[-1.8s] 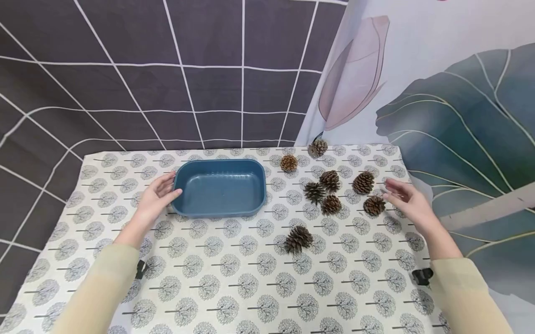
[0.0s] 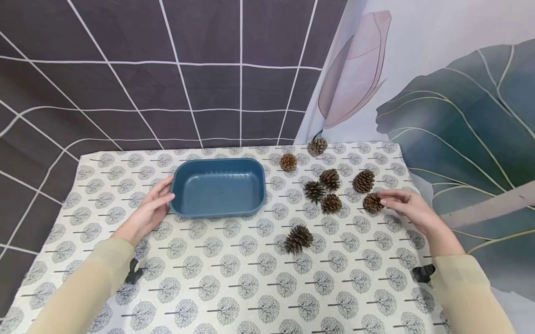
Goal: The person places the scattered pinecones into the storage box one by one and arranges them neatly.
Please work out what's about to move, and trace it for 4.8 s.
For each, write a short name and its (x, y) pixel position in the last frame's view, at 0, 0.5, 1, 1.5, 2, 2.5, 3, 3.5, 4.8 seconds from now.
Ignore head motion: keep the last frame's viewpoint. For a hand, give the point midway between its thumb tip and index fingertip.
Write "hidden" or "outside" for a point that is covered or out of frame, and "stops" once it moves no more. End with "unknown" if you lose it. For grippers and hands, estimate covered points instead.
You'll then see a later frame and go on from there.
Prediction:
small brown pinecone: (373, 203) (369, 191) (339, 180) (303, 176) (268, 179) (236, 183) (212, 190) (198, 200) (191, 205)
right hand: (383, 198) (380, 186) (351, 173) (312, 168) (273, 171) (239, 176) (215, 183) (198, 194) (198, 193)

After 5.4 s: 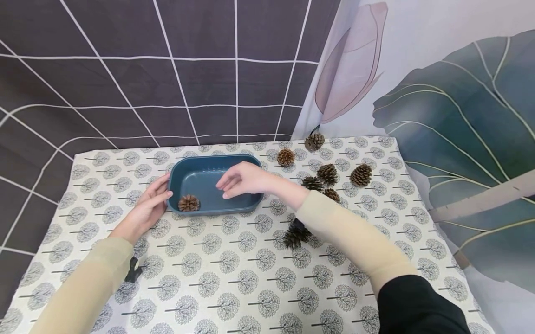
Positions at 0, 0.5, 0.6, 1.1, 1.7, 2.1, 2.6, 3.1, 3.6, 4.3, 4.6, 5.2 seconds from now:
large dark pinecone: (297, 236) (297, 236) (297, 236) (297, 236) (294, 233) (295, 232) (294, 218) (284, 198) (260, 178) (230, 185) (218, 191) (208, 196)
right hand: (223, 193) (261, 200) (267, 202) (286, 222) (293, 242) (295, 241) (291, 225) (280, 198) (259, 175) (228, 182) (216, 189) (206, 197)

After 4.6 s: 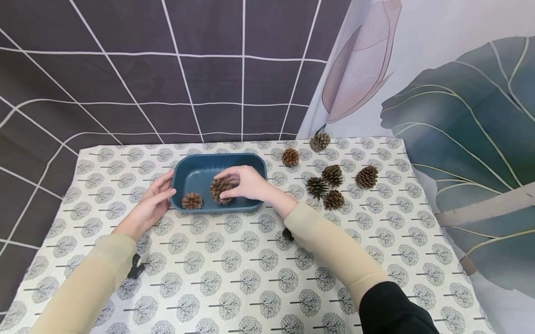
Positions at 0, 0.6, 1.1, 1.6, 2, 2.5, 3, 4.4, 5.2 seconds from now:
large dark pinecone: (222, 190) (212, 195) stops
right hand: (220, 188) (209, 196) (207, 197) (208, 195) (216, 182) (237, 163) (266, 149) (296, 156) (295, 154)

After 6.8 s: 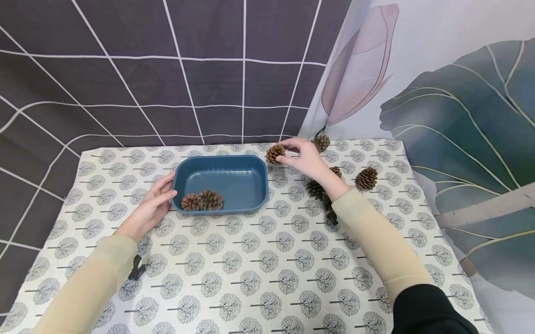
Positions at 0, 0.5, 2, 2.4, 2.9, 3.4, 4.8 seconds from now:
round golden-brown pinecone: (276, 155) (258, 166) (233, 197) stops
right hand: (281, 150) (262, 162) (234, 196) (232, 199) (230, 200) (240, 188) (336, 162)

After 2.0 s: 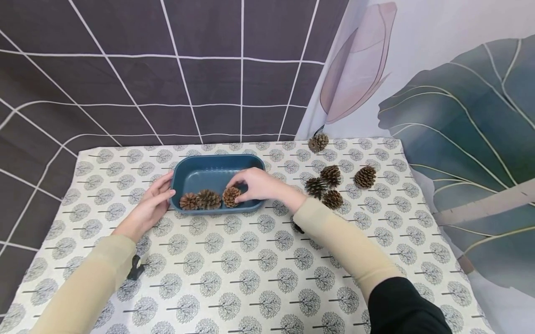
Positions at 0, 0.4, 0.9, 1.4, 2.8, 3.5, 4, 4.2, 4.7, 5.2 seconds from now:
right hand: (233, 195) (230, 198) (228, 200) (239, 188) (335, 161) (365, 163) (372, 168) stops

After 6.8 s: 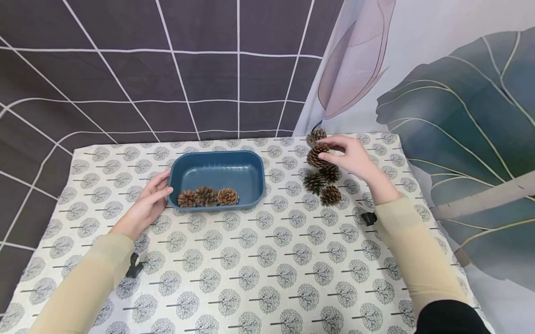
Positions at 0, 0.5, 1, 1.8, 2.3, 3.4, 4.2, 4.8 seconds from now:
oval dark brown pinecone: (318, 156) (290, 159) (263, 168) (250, 184) (248, 189) (245, 193) stops
right hand: (323, 148) (294, 152) (264, 162) (249, 181) (246, 189) (244, 195) (245, 189) (270, 170)

